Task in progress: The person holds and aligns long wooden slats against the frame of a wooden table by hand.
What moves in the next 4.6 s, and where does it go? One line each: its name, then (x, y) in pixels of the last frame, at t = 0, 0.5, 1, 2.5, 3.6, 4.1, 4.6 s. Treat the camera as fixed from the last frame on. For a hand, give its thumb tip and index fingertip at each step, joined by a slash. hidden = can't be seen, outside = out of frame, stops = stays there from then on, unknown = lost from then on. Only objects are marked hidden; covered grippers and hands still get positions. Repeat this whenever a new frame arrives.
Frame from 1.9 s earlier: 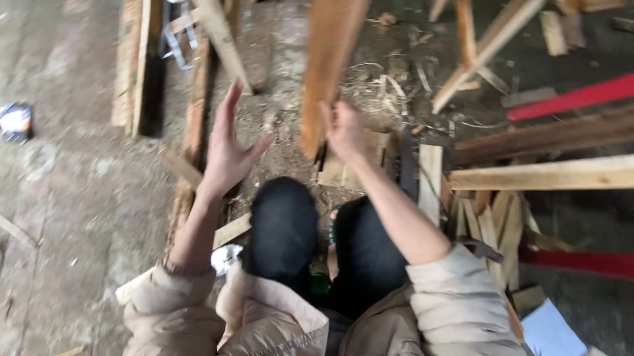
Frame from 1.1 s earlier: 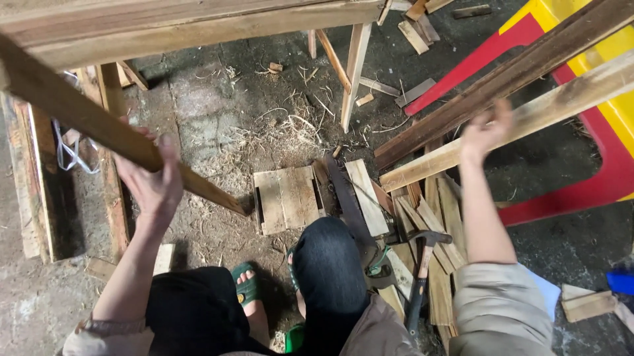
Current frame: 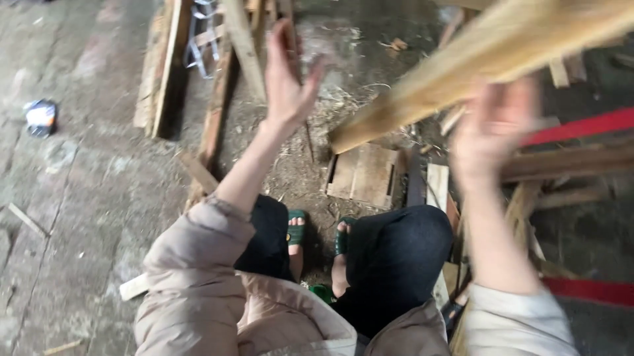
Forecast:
orange-brown wooden slat: hidden (308, 27) (315, 20) (272, 41) (267, 43) (256, 50) (278, 47)
pale wooden slat: (475, 64) (325, 26) (328, 15) (293, 31) (313, 44) (267, 40) (287, 44)
left hand: (326, 55)/(286, 19) (338, 79)/(292, 21) (337, 86)/(307, 36) (309, 93)/(306, 62) (268, 73)/(290, 57) (294, 84)/(293, 54) (301, 104)/(291, 47)
right hand: (484, 75)/(498, 60) (318, 111)/(324, 86) (284, 109)/(297, 79) (281, 125)/(309, 83) (312, 107)/(307, 83) (270, 128)/(284, 76) (277, 142)/(284, 95)

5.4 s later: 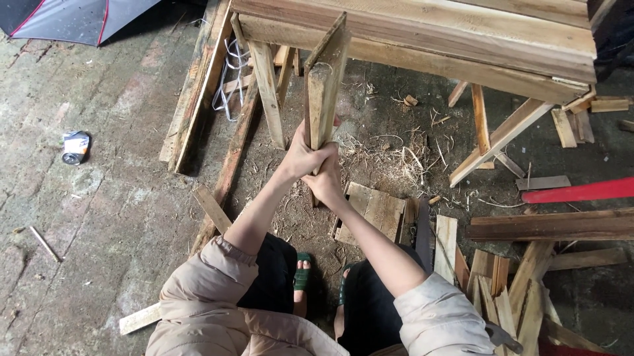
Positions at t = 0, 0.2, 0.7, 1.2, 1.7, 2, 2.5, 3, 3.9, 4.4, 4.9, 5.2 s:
orange-brown wooden slat: (307, 104) (308, 104) (305, 102) (311, 92) (306, 92) (307, 89) (294, 107) (293, 102) (310, 102) (313, 98) (300, 122) (301, 126)
pale wooden slat: (324, 104) (324, 102) (322, 97) (332, 92) (327, 90) (330, 88) (320, 106) (317, 102) (329, 97) (329, 99) (310, 108) (310, 109)
left hand: (335, 147)/(337, 122) (333, 134)/(333, 117) (330, 127)/(329, 132) (341, 127)/(332, 137) (334, 127)/(327, 135) (336, 131)/(328, 141) (320, 144)/(317, 145) (328, 140)/(319, 146) (340, 133)/(333, 143) (341, 135)/(333, 143) (329, 135)/(323, 138) (331, 127)/(323, 139)
right hand: (294, 170)/(322, 141) (288, 170)/(318, 137) (296, 170)/(321, 137) (297, 162)/(320, 133) (296, 161)/(317, 129) (296, 157)/(322, 133) (315, 163)/(319, 150) (310, 159)/(322, 138) (308, 167)/(324, 129) (308, 168)/(335, 125) (556, 233)/(575, 222) outside

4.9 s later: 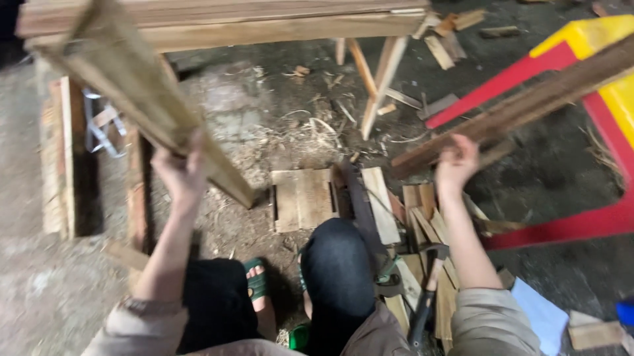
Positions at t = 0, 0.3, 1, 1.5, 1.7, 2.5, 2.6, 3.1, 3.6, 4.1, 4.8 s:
pale wooden slat: (163, 119) (160, 121) (165, 128) (163, 130) (155, 137) (157, 153) (156, 153) (161, 156) (160, 157) (157, 159) (184, 122)
brown slat with pale edge: (520, 107) (520, 107) (520, 107) (520, 107) (520, 107) (520, 107) (520, 107) (520, 107) (548, 123) (538, 126) (514, 101)
narrow dark brown slat: hidden hidden hidden hidden hidden (602, 154) (608, 163) (611, 175) (447, 189) stops
left hand: (200, 139)/(196, 145) (193, 132)/(193, 147) (193, 132)/(182, 115) (192, 136)/(187, 120) (185, 144)/(181, 136) (189, 160)/(183, 144) (188, 160)/(178, 141) (190, 160)/(177, 139) (193, 161)/(189, 144) (188, 166)/(178, 163) (219, 141)/(215, 167)
right hand: (448, 148)/(456, 134) (521, 135)/(536, 132) (536, 117)/(535, 117) (518, 105)/(559, 123) (558, 128)/(536, 138) (539, 146)/(586, 165) (585, 166)/(588, 169) (547, 162)/(570, 155) (525, 112)/(574, 135) (525, 116)/(579, 133) (476, 107)/(546, 102)

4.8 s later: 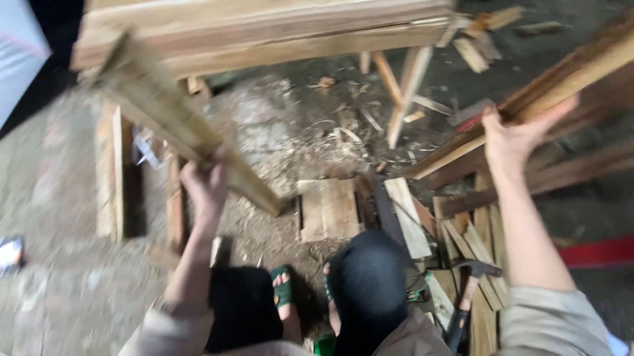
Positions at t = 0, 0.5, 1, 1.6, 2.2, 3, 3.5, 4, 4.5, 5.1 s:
orange-brown wooden slat: hidden (177, 116) (185, 123) hidden hidden (268, 93) (306, 117) (275, 134) (250, 140) (260, 137)
pale wooden slat: (188, 133) (191, 110) (184, 116) (200, 114) (193, 115) (270, 94) (306, 123) (304, 150) (361, 206) (278, 223)
brown slat with pale edge: (535, 102) (285, 99) (217, 109) (198, 89) (185, 91) (262, 91) (308, 121) (325, 148) (350, 204) (329, 217)
left hand: (222, 151)/(218, 176) (221, 137)/(221, 135) (229, 150)/(226, 145) (253, 150)/(226, 135) (236, 147)/(225, 142) (276, 144)/(250, 100) (266, 156)/(265, 157) (266, 155)/(246, 133) (260, 161)/(232, 126) (259, 167)/(232, 127)
right hand: (492, 110)/(573, 102) (268, 123)/(296, 71) (232, 173)/(234, 118) (230, 178)/(235, 139) (213, 183)/(232, 122) (245, 159)/(258, 125) (308, 117)/(315, 117) (334, 125)/(332, 130) (345, 187)/(354, 197) (378, 137)/(398, 124)

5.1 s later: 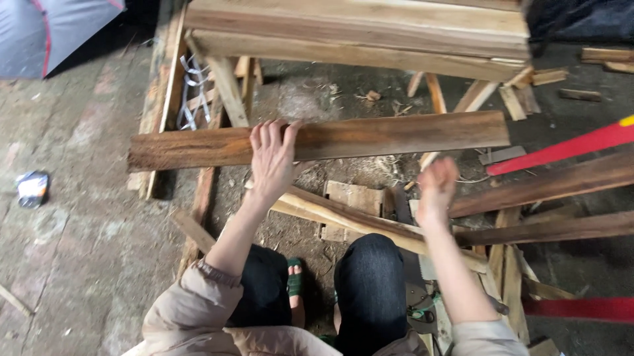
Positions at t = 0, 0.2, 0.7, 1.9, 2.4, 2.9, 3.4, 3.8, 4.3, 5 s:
orange-brown wooden slat: (319, 140) (332, 129) (346, 52) (360, 54) stops
left hand: (308, 168)/(297, 125) (314, 153)/(304, 114) (333, 85)/(328, 30) (171, 34)/(177, 33) (176, 54)/(174, 43) (174, 41)/(169, 41) (187, 51)/(187, 44) (182, 52)/(176, 45) (179, 50)/(172, 43) (174, 51)/(180, 40)
right hand: (428, 167)/(449, 159) (521, 125)/(491, 125) (478, 87)/(465, 100) (522, 78)/(532, 76) (522, 81)/(534, 76) (530, 77)/(535, 70) (529, 85)/(538, 78) (523, 91)/(527, 82) (523, 90)/(526, 83) (524, 86)/(525, 83)

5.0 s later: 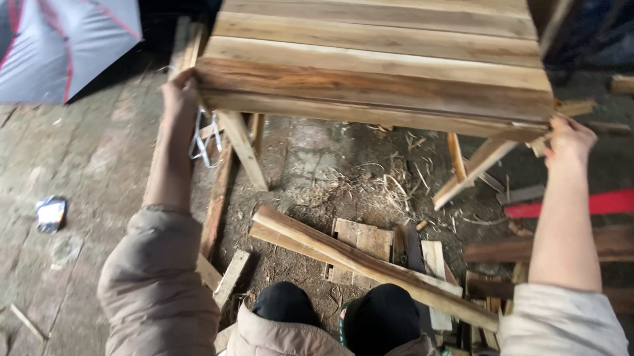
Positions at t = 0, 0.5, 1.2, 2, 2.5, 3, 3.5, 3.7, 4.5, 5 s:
orange-brown wooden slat: (374, 88) (368, 85) (365, 85) (360, 76) stops
wide dark brown slat: (599, 247) (599, 247) (599, 247) (599, 247) outside (614, 227) (570, 184) (538, 162) (402, 33) (387, 39)
left hand: (191, 80)/(198, 69) (193, 77)/(193, 69) (191, 74)/(192, 67) (147, 106)/(149, 106) (175, 138)/(172, 132) (162, 156)/(156, 148) (176, 157)/(175, 148) (173, 161)/(173, 149) (186, 35)/(184, 35) (202, 36)/(194, 30)
right hand: (551, 117)/(553, 114) (548, 117)/(548, 114) (549, 113)/(547, 107) outside outside (628, 220)/outside (566, 181)/(574, 214) (611, 135)/(612, 128) (436, 34)/(420, 42) (411, 46)/(402, 50)

